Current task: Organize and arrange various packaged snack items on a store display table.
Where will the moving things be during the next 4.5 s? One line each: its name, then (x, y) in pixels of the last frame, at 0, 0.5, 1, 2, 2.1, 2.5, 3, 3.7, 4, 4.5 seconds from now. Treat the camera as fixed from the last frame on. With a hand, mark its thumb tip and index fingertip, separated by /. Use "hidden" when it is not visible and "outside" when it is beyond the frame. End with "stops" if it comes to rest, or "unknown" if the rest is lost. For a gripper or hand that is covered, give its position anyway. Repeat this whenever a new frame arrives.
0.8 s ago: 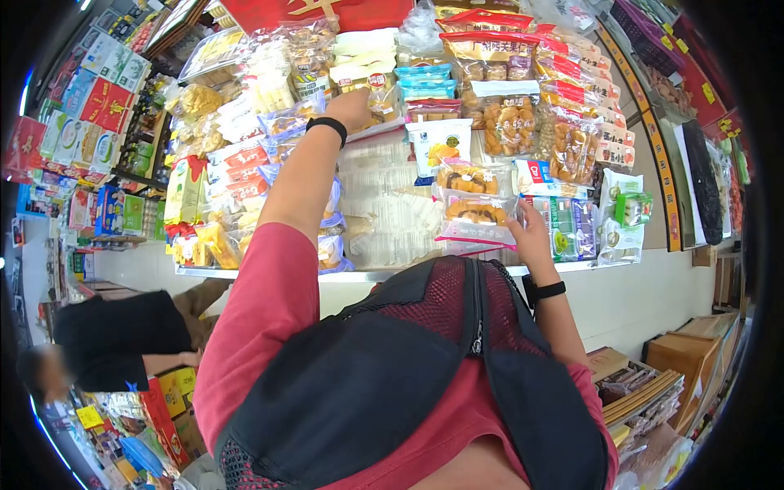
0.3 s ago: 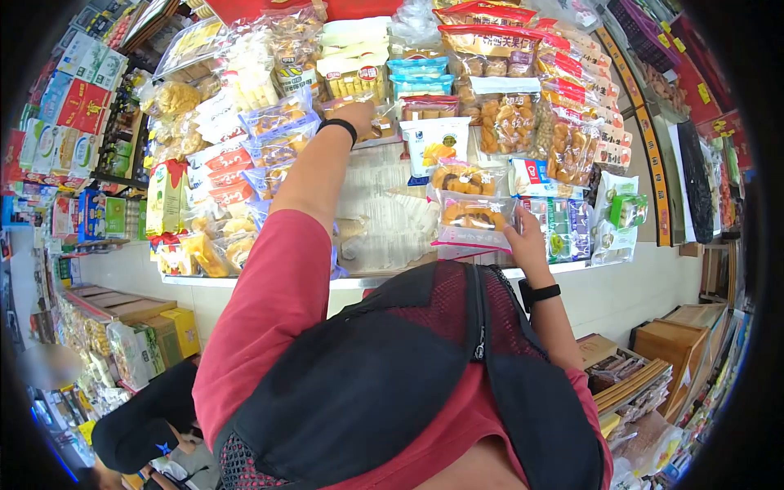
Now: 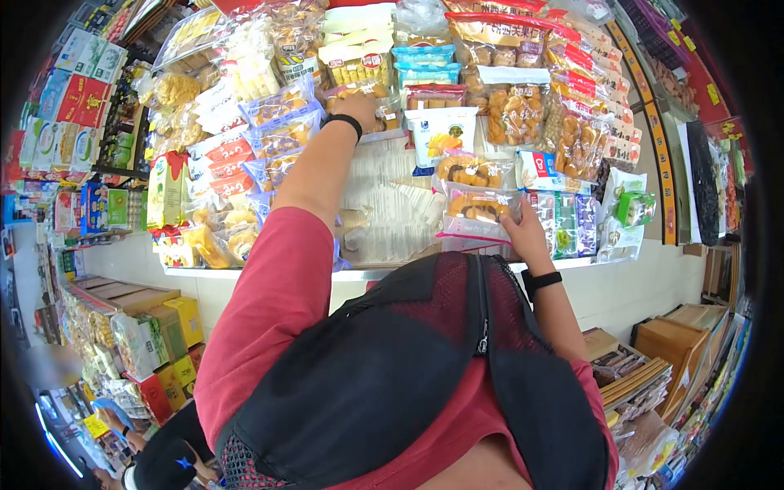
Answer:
clear pink-edged pastry pack: (474, 171) (474, 171) (480, 177) (372, 135) (372, 135) (375, 138) (373, 135) (374, 148) stops
clear pink-edged pastry pack: (479, 212) (479, 212) (479, 212) (479, 212) (479, 212) (479, 212) (479, 212) (478, 217) (472, 214) (404, 173)
left hand: (369, 118)/(368, 101) (468, 170)/(470, 150) (469, 181)/(472, 164) (363, 137)/(365, 116) (363, 137)/(365, 118) (383, 147)/(367, 120) (392, 140)/(383, 122) (473, 223)/(473, 185) (469, 234)/(476, 188) (404, 187)/(404, 156)

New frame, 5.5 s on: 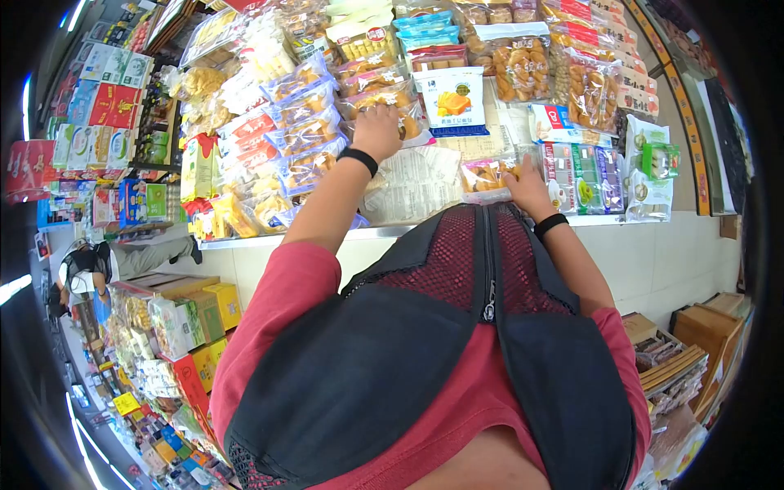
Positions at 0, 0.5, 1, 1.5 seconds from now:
clear pink-edged pastry pack: (489, 176) (489, 176) (488, 181) (465, 180)
left hand: (398, 136)/(391, 108) (404, 142)/(387, 104) (398, 139)/(381, 105) (433, 203)/(420, 174)
right hand: (507, 172)/(528, 151) (507, 173)/(529, 152) (506, 165)/(523, 156) (494, 164)/(497, 162)

